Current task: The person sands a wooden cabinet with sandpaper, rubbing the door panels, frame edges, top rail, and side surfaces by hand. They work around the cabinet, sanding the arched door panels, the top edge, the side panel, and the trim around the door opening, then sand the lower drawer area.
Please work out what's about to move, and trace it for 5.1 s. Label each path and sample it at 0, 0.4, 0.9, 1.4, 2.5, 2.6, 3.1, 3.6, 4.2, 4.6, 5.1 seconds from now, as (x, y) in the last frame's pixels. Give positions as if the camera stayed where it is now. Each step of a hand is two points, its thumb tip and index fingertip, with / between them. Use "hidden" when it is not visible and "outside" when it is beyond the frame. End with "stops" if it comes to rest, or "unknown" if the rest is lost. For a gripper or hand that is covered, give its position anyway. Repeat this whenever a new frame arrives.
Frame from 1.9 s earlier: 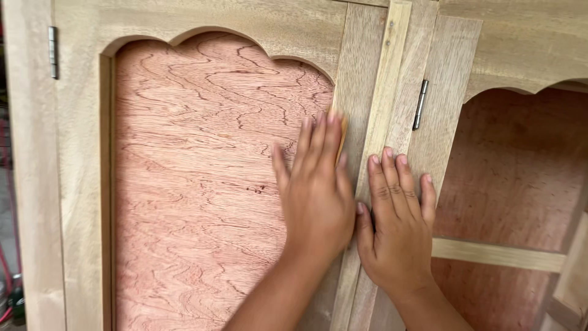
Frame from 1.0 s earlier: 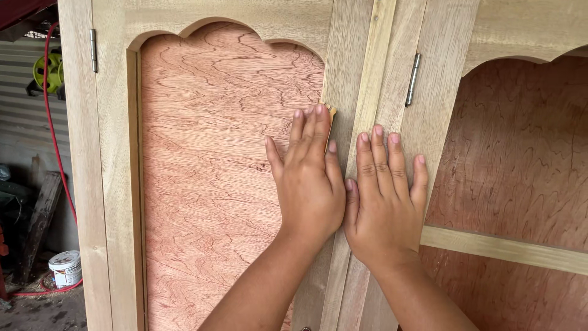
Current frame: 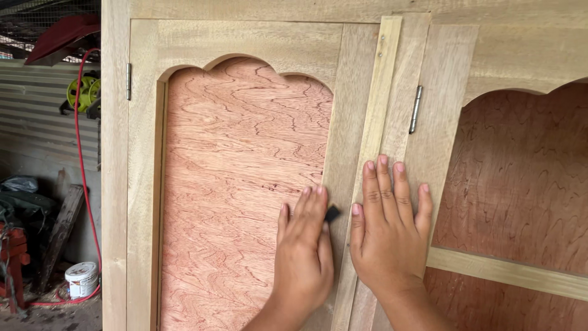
yellow-backed dark sandpaper piece: (331, 214) (325, 134) (292, 270) (306, 197) (280, 293) (271, 291) (364, 307) (361, 260) (360, 214) (392, 35) (385, 70)
left hand: (317, 231)/(316, 192) (326, 145)/(324, 115) (314, 284)/(317, 256) (307, 207)/(309, 183) (266, 298)/(279, 291) (260, 271)/(276, 286) (293, 267)/(298, 277) (294, 215)/(297, 182) (302, 229)/(306, 197) (306, 234)/(312, 201) (310, 235)/(316, 205)
right hand: (356, 203)/(369, 161) (351, 202)/(358, 165) (348, 220)/(351, 182) (346, 222)/(348, 186) (305, 284)/(338, 248) (272, 319)/(320, 278) (349, 302)/(396, 287) (329, 275)/(342, 244) (335, 226)/(350, 193) (367, 64)/(382, 27) (357, 98)/(371, 63)

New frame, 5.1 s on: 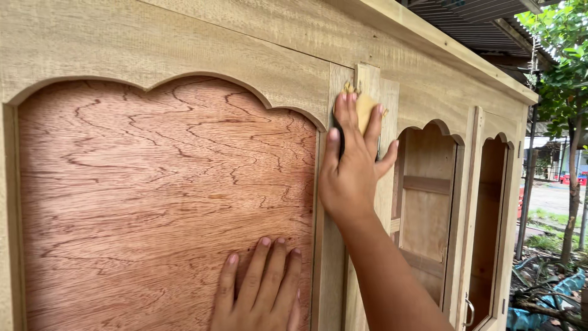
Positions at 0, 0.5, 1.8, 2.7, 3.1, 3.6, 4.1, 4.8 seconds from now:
yellow-backed dark sandpaper piece: (364, 110) (364, 95) (352, 277) outside (357, 319) outside outside (363, 206)
left hand: (294, 292)/(289, 253) (300, 297)/(293, 252) outside/(252, 313) outside/(253, 324) outside/(253, 327) outside/(252, 326) stops
right hand: (332, 134)/(341, 100) (338, 120)/(346, 86) (306, 295)/(320, 253) outside outside/(329, 297) outside/(324, 317) outside/(322, 314) (325, 215)/(339, 176)

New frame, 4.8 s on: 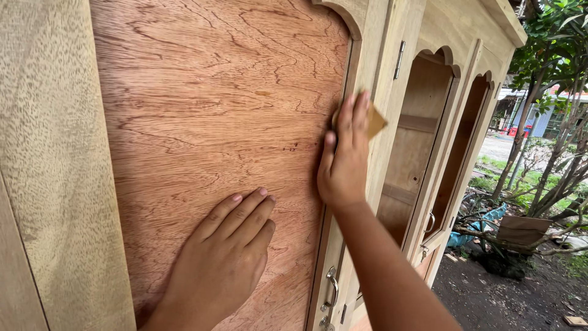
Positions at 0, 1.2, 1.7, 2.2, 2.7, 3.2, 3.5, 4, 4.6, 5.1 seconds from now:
yellow-backed dark sandpaper piece: (368, 122) (184, 326) (175, 91) (181, 97) (169, 118) (159, 72) (158, 169) (164, 205) (86, 127) (72, 98)
left hand: (266, 246)/(264, 222) (18, 304)/outside (59, 272)/(15, 233) (75, 254)/(27, 219) (55, 257)/outside (42, 262)/outside (33, 273)/outside (16, 282)/(9, 234) outside/(46, 233) outside/(33, 227)
right hand: (331, 130)/(350, 92) (171, 278)/(186, 236) (85, 137)/(107, 65) (123, 150)/(126, 99) (112, 159)/(132, 102) (103, 111)/(123, 44) (92, 205)/(110, 137) (105, 245)/(119, 186) (26, 200)/outside (29, 158)/(8, 76)

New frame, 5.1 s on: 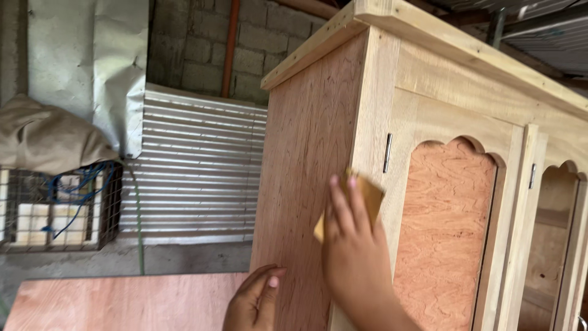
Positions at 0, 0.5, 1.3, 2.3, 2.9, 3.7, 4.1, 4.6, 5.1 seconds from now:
yellow-backed dark sandpaper piece: (360, 202) (394, 65) (405, 306) (419, 71) outside (335, 294) outside (446, 90) (416, 295)
left hand: (274, 274)/(283, 269) (306, 228)/(312, 216) (316, 272)/(332, 261) (352, 226)/(346, 189) (343, 266)/(341, 226) (342, 297)/(347, 287) (404, 318)/(396, 279) (428, 106)/(425, 46) (407, 302)/(410, 247)
right hand: (338, 231)/(330, 190) (371, 100)/(359, 58) (380, 319)/(375, 259) (380, 111)/(380, 62) outside/(397, 306) outside outside (508, 282)/(475, 267) (524, 314)/(492, 290)

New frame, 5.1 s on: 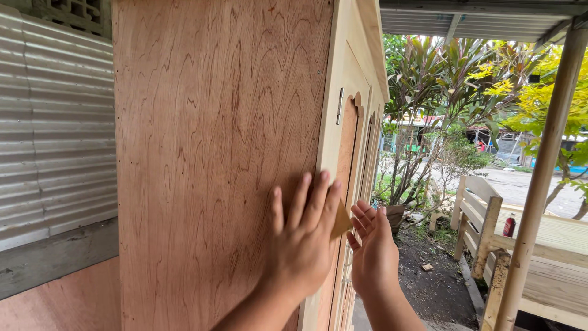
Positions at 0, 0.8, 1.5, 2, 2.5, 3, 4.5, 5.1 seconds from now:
yellow-backed dark sandpaper piece: (339, 222) (352, 156) outside (356, 219) (341, 302) (346, 91) outside hidden
left hand: (329, 230)/(331, 186) (345, 171)/(343, 126) outside/(340, 322) (336, 218)/(357, 182) (347, 291)/(347, 271) (342, 100)/(360, 66) outside outside
right hand: (383, 211)/(360, 203) (383, 245)/(358, 238) (373, 267)/(352, 262) (395, 252)/(369, 244) (397, 242)/(375, 235) (381, 122)/(372, 114) (280, 29)/outside (262, 20)/outside

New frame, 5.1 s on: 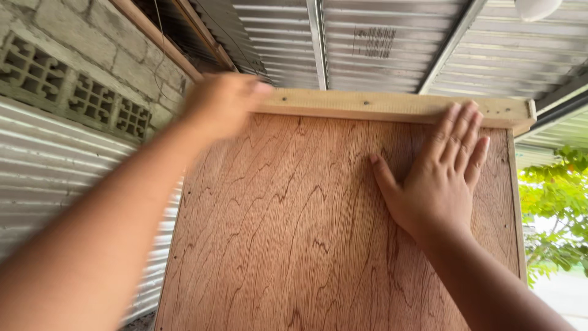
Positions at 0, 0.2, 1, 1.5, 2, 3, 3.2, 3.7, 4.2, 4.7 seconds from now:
yellow-backed dark sandpaper piece: hidden hidden hidden (309, 84) (195, 90) (226, 89) (320, 92) (272, 93) (224, 94) (318, 102)
left hand: (266, 91)/(256, 86) (434, 95)/(408, 116) (314, 92)/(295, 110) (318, 94)/(320, 94) (196, 70)/(196, 60) (232, 79)/(237, 67) (346, 103)/(354, 111) (404, 109)/(431, 95) (227, 71)/(244, 64) (330, 91)/(302, 86)
right hand: (374, 154)/(462, 104) (381, 163)/(478, 128) (377, 157)/(479, 120) (381, 157)/(478, 113) (317, 164)/(373, 108) (327, 172)/(401, 117) (369, 191)/(445, 144) (388, 196)/(465, 150) (383, 202)/(460, 152) (415, 195)/(503, 151)

